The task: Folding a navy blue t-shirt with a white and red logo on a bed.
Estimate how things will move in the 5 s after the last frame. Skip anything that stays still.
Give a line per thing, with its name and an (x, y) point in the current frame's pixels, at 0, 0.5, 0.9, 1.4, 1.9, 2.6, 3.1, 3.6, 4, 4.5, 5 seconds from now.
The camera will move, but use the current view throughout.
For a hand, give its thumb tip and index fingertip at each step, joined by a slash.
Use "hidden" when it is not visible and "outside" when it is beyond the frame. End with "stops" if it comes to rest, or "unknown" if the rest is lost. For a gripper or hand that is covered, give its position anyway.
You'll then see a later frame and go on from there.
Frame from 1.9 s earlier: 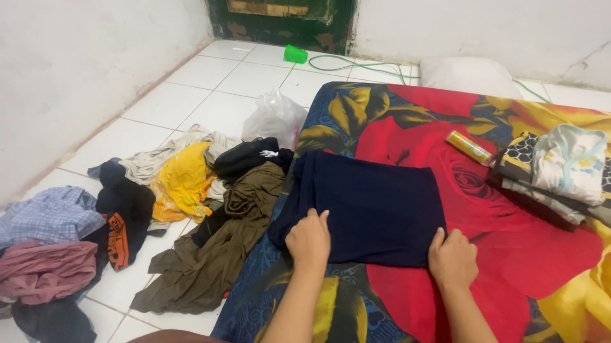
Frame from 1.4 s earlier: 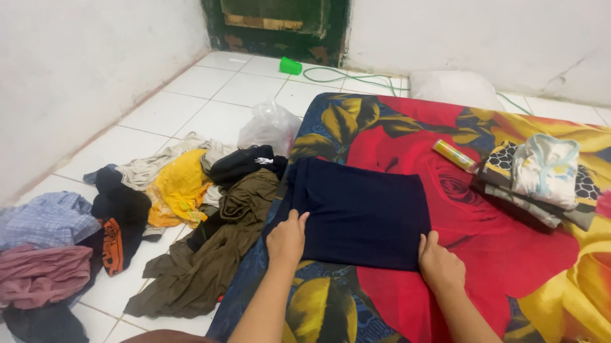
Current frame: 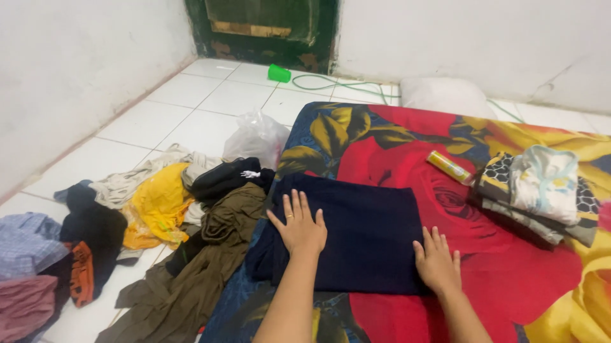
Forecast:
navy blue t-shirt with logo: (347, 236) (347, 236) (347, 236) (347, 236) (347, 236) (347, 236) (347, 236) (344, 233) (369, 238) (378, 250) (375, 247)
left hand: (322, 210)/(305, 190) (332, 192)/(323, 173) (299, 186)/(288, 167) (333, 228)/(326, 198) (303, 241)/(294, 214) (271, 210)/(255, 189) (303, 211)/(275, 198) (265, 202)/(242, 185) (243, 215)/(230, 205) (374, 230)/(370, 208) (350, 202)/(337, 177)
right hand: (415, 244)/(427, 224) (375, 206)/(381, 186) (386, 209)/(397, 190) (385, 243)/(388, 214) (352, 249)/(360, 225) (352, 250)/(362, 224) (350, 250)/(359, 225) (406, 237)/(424, 222) (433, 244)/(430, 237) (379, 236)/(380, 215) (434, 237)/(448, 234)

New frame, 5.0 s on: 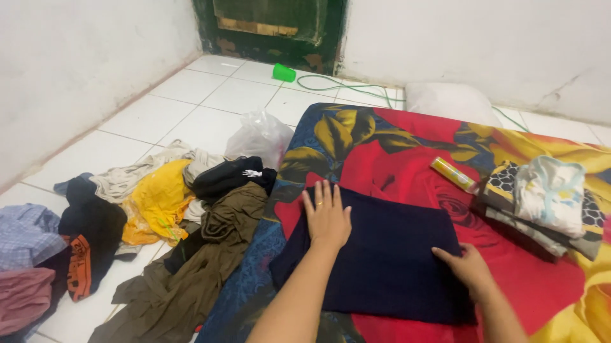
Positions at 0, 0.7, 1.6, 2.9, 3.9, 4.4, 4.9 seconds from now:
navy blue t-shirt with logo: (377, 255) (421, 202) (348, 248) (351, 241) (348, 273) stops
left hand: (353, 210)/(340, 184) (381, 105)/(381, 81) (290, 315)/(291, 310) (328, 278)/(310, 249) (317, 198)/(317, 196) (320, 198)/(300, 195) (320, 186)/(301, 182)
right hand: (437, 248)/(452, 245) (470, 154)/(478, 136) outside/(384, 331) (367, 282)/(389, 260) (384, 223)/(385, 210) (373, 203)/(377, 200) (379, 201)/(388, 202)

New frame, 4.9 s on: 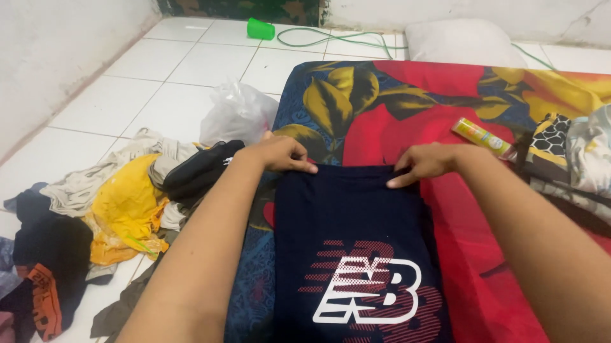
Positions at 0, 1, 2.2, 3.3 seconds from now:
navy blue t-shirt with logo: (357, 267) (364, 248) (364, 248) (365, 229)
left hand: (314, 172)/(290, 168) (354, 200)/(336, 169) (330, 174)/(297, 150) (313, 180)/(299, 169)
right hand: (388, 183)/(397, 180) (370, 197)/(378, 170) (383, 170)/(389, 145) (431, 183)/(416, 179)

